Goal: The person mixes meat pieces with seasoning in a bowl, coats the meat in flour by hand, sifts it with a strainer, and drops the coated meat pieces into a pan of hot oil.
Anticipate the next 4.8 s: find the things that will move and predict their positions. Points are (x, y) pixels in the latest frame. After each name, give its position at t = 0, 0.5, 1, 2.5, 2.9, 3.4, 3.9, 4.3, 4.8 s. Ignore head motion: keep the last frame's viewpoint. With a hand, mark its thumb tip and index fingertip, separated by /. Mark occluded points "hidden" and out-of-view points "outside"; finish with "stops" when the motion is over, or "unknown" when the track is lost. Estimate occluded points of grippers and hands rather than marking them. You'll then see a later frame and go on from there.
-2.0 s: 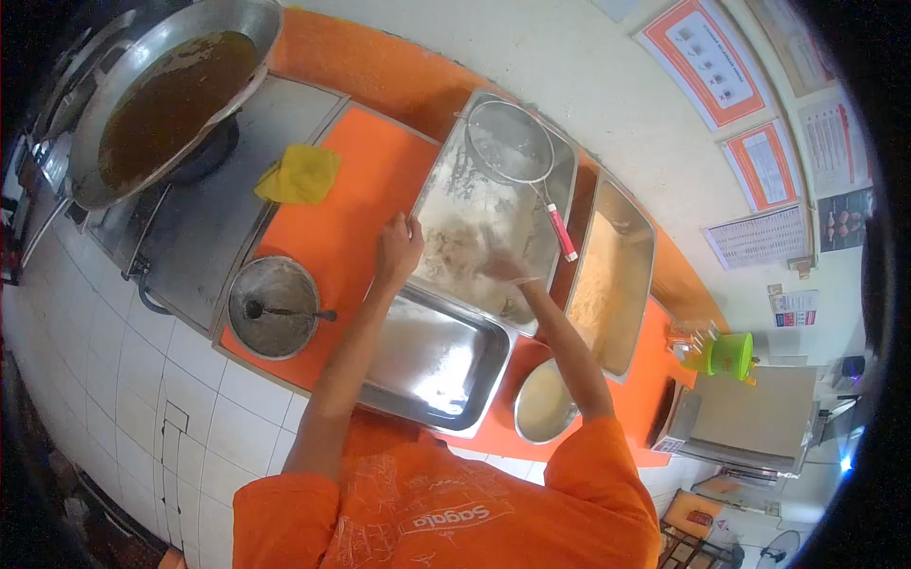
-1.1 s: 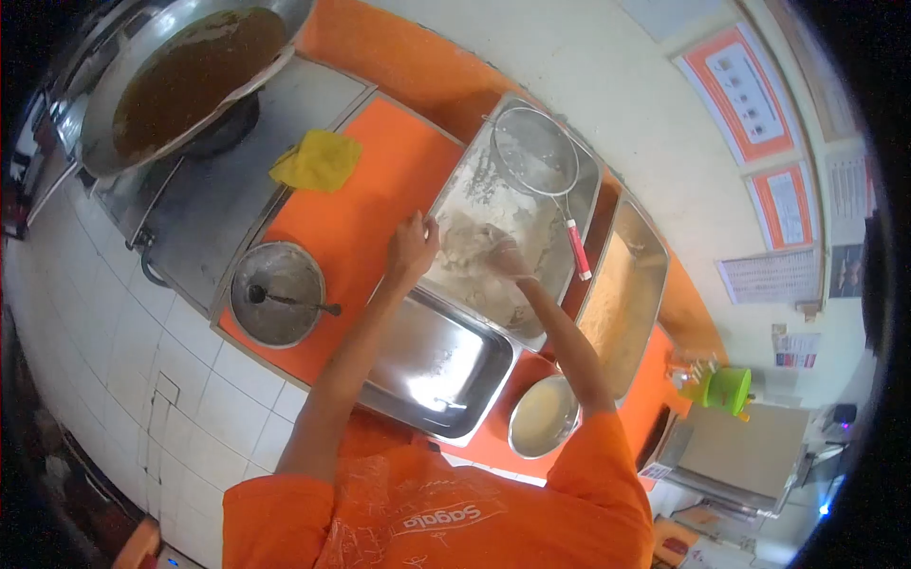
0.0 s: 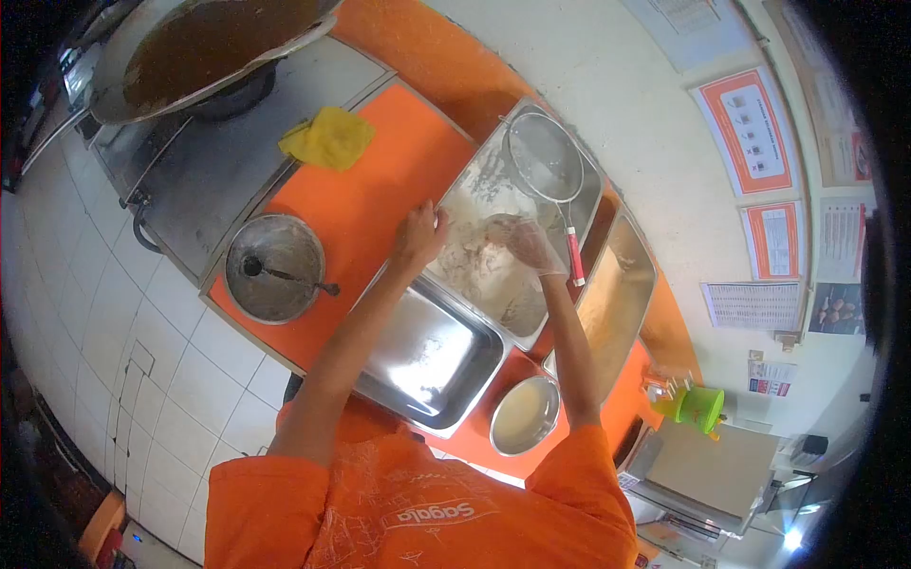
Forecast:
flour-coated meat pieces: (487, 250) (461, 253) (477, 241) (478, 242) (466, 228) (489, 234) (482, 238) (455, 248) (466, 249)
right hand: (504, 236)/(496, 223) (444, 258)/(452, 235) (479, 246)/(481, 225) (477, 246)/(480, 225) (461, 233)/(466, 221) (491, 223)/(485, 197) (463, 246)/(458, 225) (445, 249)/(449, 236) (471, 253)/(469, 234)

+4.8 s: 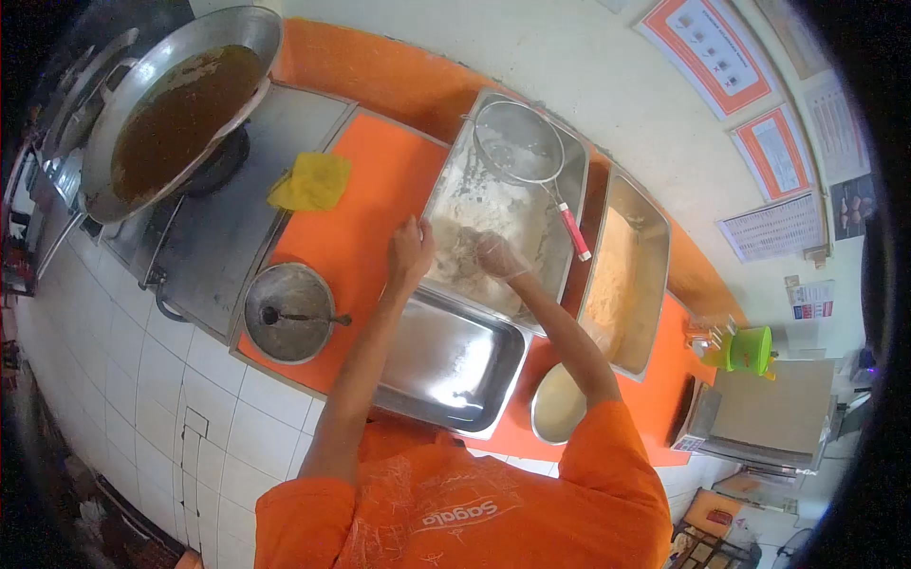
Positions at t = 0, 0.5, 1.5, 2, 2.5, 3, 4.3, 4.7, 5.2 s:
flour-coated meat pieces: (464, 252) (462, 238) (476, 267) (495, 255) (502, 241) (478, 236) (456, 248) (464, 235) (459, 251)
right hand: (470, 254)/(463, 237) (460, 245)/(452, 226) (453, 257)/(450, 237) (492, 244)/(484, 227) (496, 242)/(489, 226) (474, 231)/(471, 217) (447, 267)/(438, 249) (463, 239)/(453, 227) (454, 254)/(445, 235)

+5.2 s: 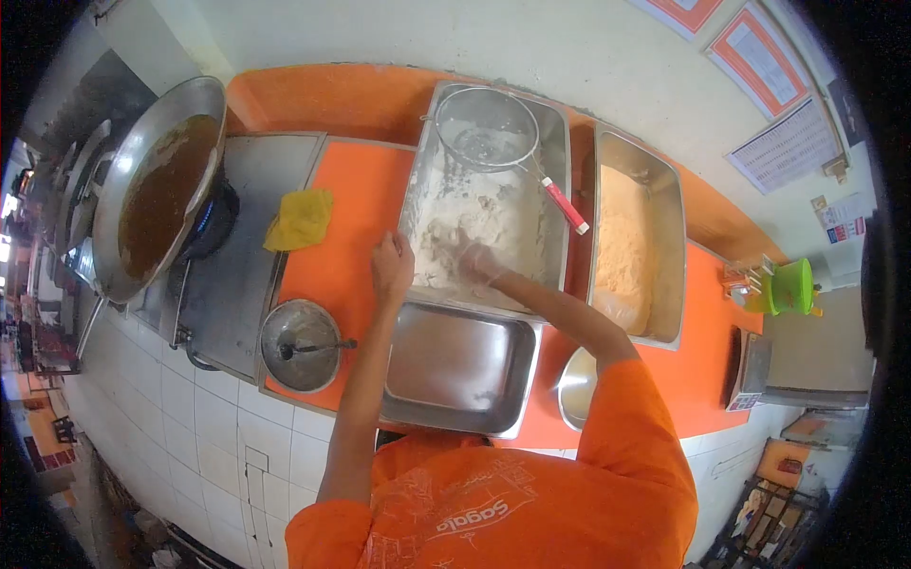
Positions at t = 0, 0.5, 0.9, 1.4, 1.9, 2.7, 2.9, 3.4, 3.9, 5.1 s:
flour-coated meat pieces: (453, 253) (464, 238) (464, 257) (444, 257) (439, 254) (453, 254) (455, 253) (459, 252) (467, 260) (445, 254)
right hand: (448, 257)/(435, 241) (466, 261)/(454, 227) (471, 270)/(469, 245) (433, 258)/(428, 239) (429, 255)/(424, 236) (466, 250)/(450, 231) (461, 238)/(455, 220) (461, 255)/(451, 238) (474, 287)/(457, 271) (441, 280)/(423, 262)

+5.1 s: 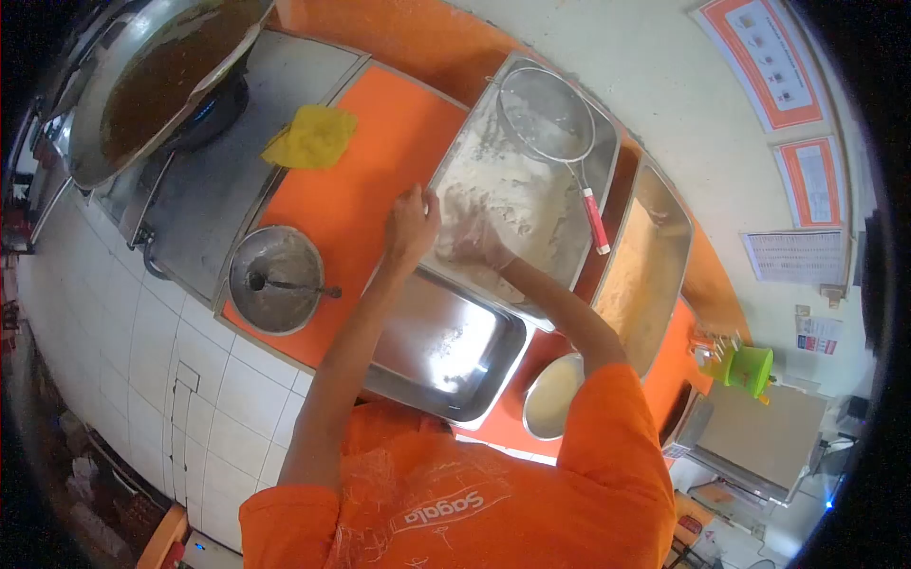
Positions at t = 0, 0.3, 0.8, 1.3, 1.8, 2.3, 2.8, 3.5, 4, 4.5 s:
flour-coated meat pieces: (461, 225) (479, 210) (503, 223) (477, 234) (488, 230) (486, 213) (477, 214) (470, 236) (485, 230) (487, 230)
right hand: (448, 250)/(436, 225) (468, 203)/(472, 179) (513, 227)/(512, 197) (477, 242)/(485, 217) (503, 269)/(498, 239) (488, 220)/(488, 200) (461, 237)/(452, 208) (453, 245)/(453, 230) (478, 208)/(473, 201) (497, 218)/(493, 207)

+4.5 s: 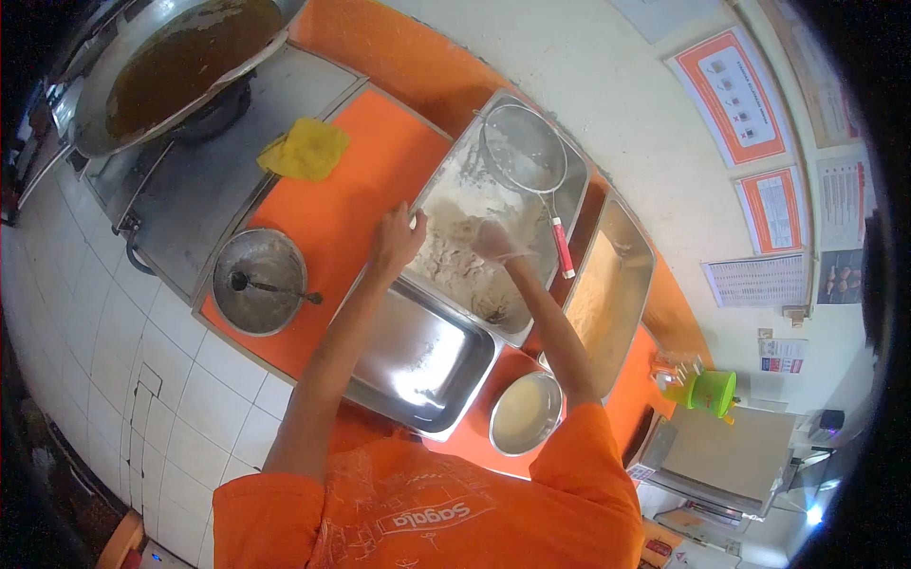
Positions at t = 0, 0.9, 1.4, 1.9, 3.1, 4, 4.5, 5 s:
flour-coated meat pieces: (461, 252) (445, 256) (458, 261) (466, 242) (544, 145) (515, 148) stops
right hand: (471, 242)/(468, 231) (441, 267)/(440, 259) (479, 294)/(469, 279) (470, 251)/(463, 234) (559, 148)/(557, 139) (536, 136)/(541, 126) (539, 150)/(537, 142) (513, 160)/(522, 152)

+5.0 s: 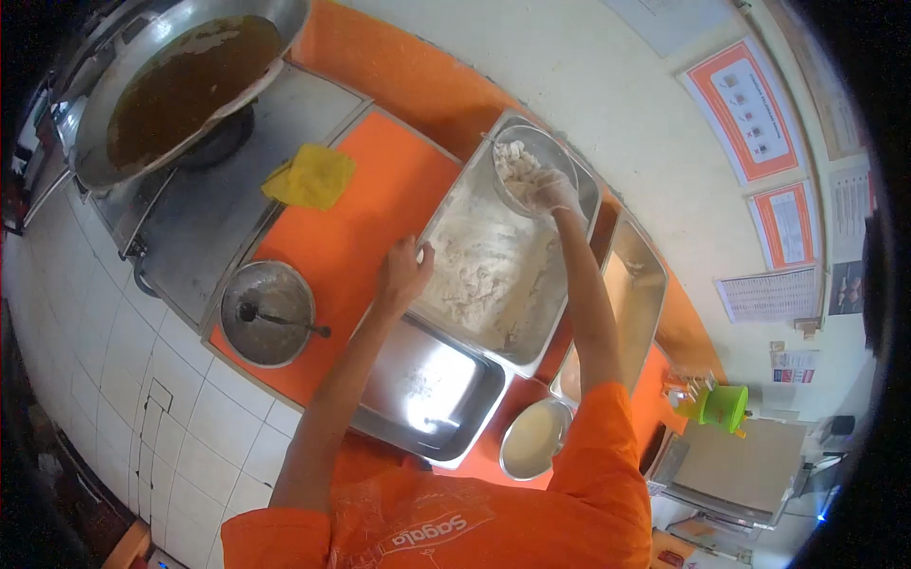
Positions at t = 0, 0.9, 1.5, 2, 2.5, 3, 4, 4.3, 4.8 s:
right hand: (523, 184)/(533, 175) (538, 166)/(537, 160) (549, 181)/(547, 179) (552, 199)/(545, 190) (557, 168)/(561, 164) (533, 201)/(536, 192) (546, 190)/(549, 185) (519, 206)/(513, 193) (488, 276)/(468, 266)

